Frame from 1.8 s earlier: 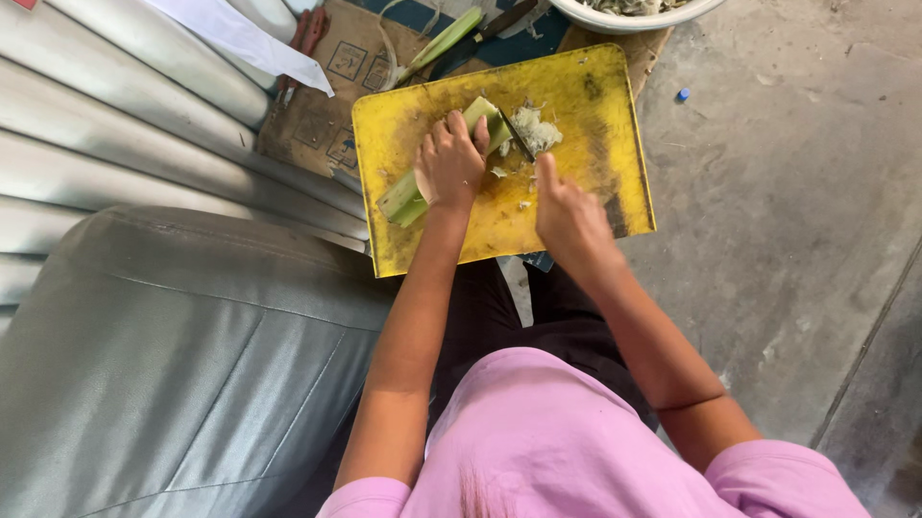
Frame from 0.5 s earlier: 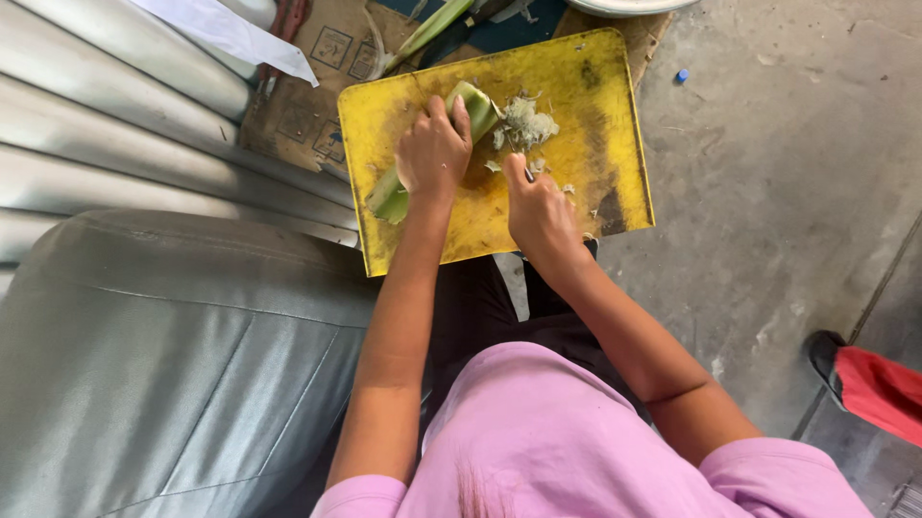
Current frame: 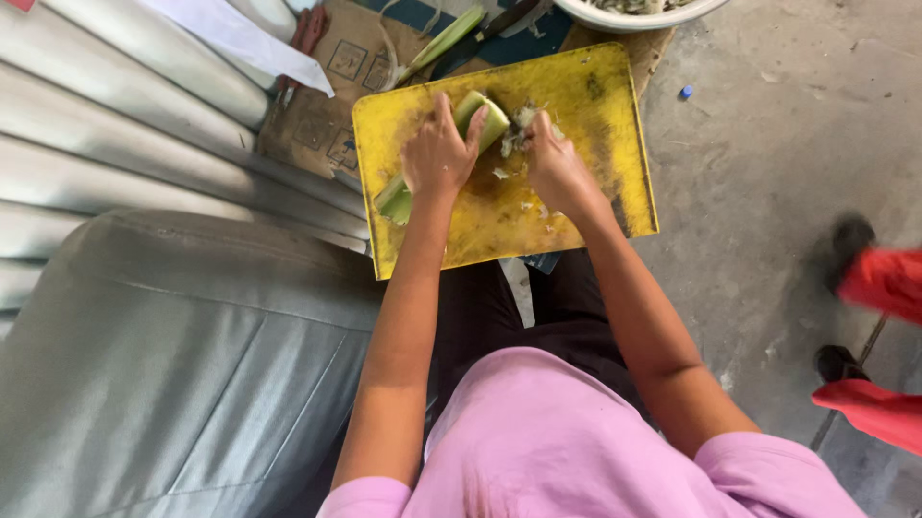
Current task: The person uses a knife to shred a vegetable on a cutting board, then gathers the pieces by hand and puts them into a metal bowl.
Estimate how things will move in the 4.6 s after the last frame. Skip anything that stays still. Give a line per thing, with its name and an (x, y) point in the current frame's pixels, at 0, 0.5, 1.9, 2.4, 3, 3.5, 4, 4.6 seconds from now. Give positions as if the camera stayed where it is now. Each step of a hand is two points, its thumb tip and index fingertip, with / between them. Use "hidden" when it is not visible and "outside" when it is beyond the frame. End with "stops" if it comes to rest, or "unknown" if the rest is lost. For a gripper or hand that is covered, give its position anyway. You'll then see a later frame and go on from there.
left hand: (481, 113)/(438, 93) (487, 124)/(458, 108) (491, 128)/(461, 118) (479, 114)/(453, 113) (480, 115)/(454, 114) (473, 108)/(443, 101) (469, 108)/(442, 106) (462, 105)/(441, 114)
right hand: (539, 143)/(533, 127) (560, 159)/(556, 153) (542, 176)/(537, 149) (554, 160)/(558, 138) (529, 192)/(526, 166) (532, 161)/(535, 130) (534, 193)/(533, 159) (539, 154)/(543, 135)

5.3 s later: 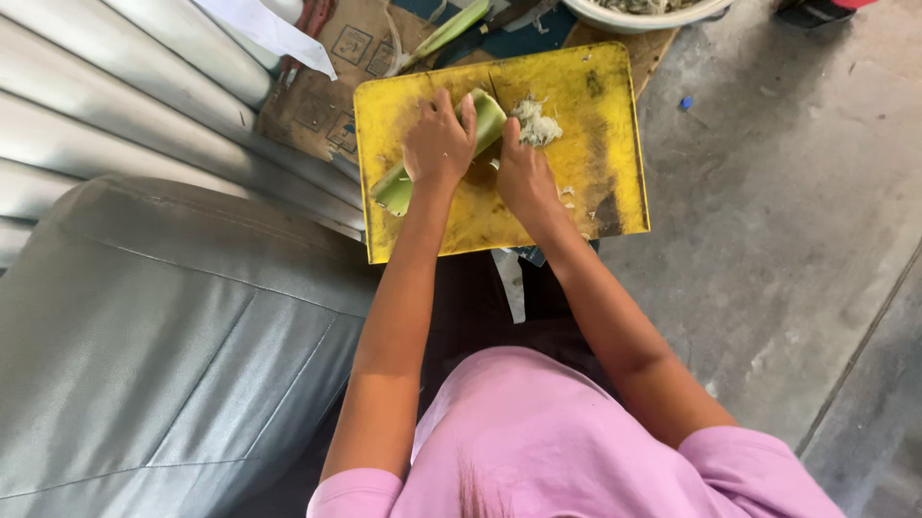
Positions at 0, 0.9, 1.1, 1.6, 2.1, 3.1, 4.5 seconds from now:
small dark-handled kitchen knife: (504, 115) (516, 140) (529, 143) (524, 131) (500, 117) (517, 150) (521, 196)
left hand: (468, 99)/(443, 99) (472, 106)/(446, 108) (473, 108)/(447, 108) (476, 110)/(450, 113) (476, 114)/(449, 115) (479, 112)/(455, 115) (454, 75)/(438, 95)
right hand: (511, 160)/(513, 127) (533, 161)/(527, 140) (535, 164)/(535, 144) (545, 145)/(544, 138) (525, 142)/(521, 132) (525, 181)/(535, 167) (547, 210)/(548, 200)

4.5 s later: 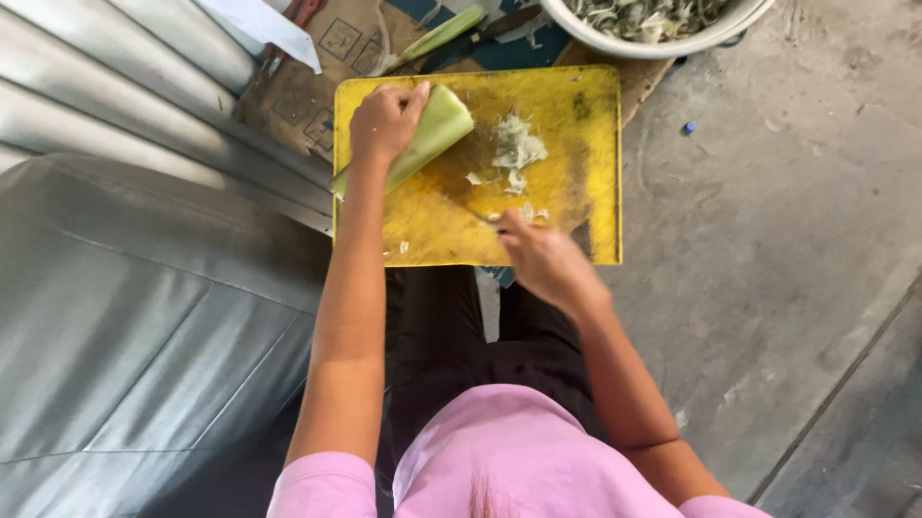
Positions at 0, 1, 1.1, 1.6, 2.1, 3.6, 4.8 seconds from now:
small dark-handled kitchen knife: (483, 217) (538, 202) (547, 193) (570, 176) (578, 165) (487, 123) (489, 144)
thick pale green vegetable stalk: (405, 145) (415, 181) (414, 181) (417, 170) (417, 168) (413, 152) (411, 153)
left hand: (430, 83)/(415, 101) (453, 141)/(432, 143) (458, 143)/(431, 140) (477, 173)/(435, 132) (478, 165)/(434, 135) (466, 122)/(430, 102) (460, 121)/(428, 114)
right hand: (508, 235)/(511, 224) (544, 227)/(552, 215) (553, 220)/(568, 204) (578, 201)/(592, 189) (583, 194)/(600, 183) (496, 159)/(498, 134) (498, 166)/(507, 144)

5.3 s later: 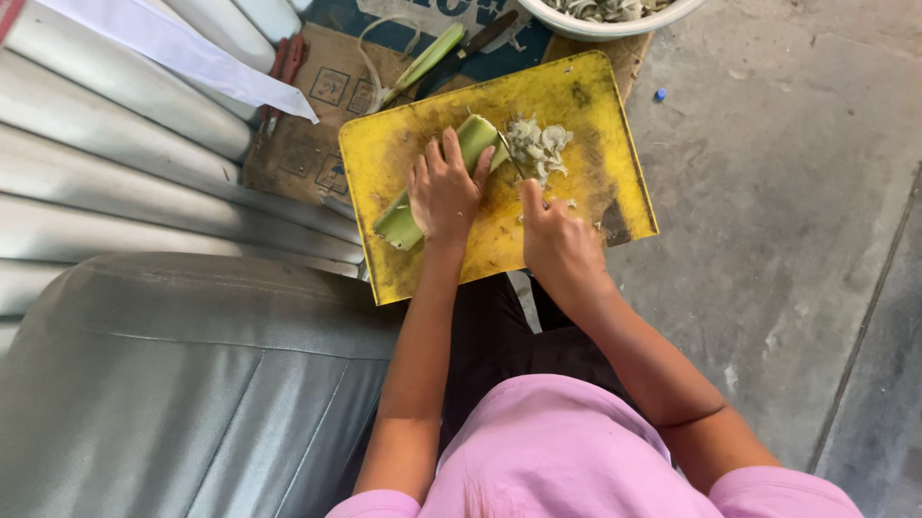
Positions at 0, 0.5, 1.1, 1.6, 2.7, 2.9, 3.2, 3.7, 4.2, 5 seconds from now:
small dark-handled kitchen knife: (519, 170) (501, 136) (532, 165) (504, 143) (498, 138) (495, 131) (530, 155) (513, 157) (491, 135) (509, 156)
left hand: (489, 147)/(445, 130) (490, 149)/(445, 130) (499, 161)/(454, 134) (495, 161)/(453, 134) (494, 164)/(450, 134) (495, 170)/(454, 137) (471, 140)/(435, 121) (472, 132)/(436, 108) (473, 136)/(438, 114) (466, 138)/(430, 130)
right hand: (534, 213)/(535, 193) (514, 171)/(511, 154) (559, 197)/(554, 173) (525, 177)/(511, 154) (525, 182)/(514, 153) (514, 166)/(503, 145) (544, 180)/(549, 153) (532, 200)/(526, 176) (510, 171)/(500, 152) (522, 190)/(523, 170)

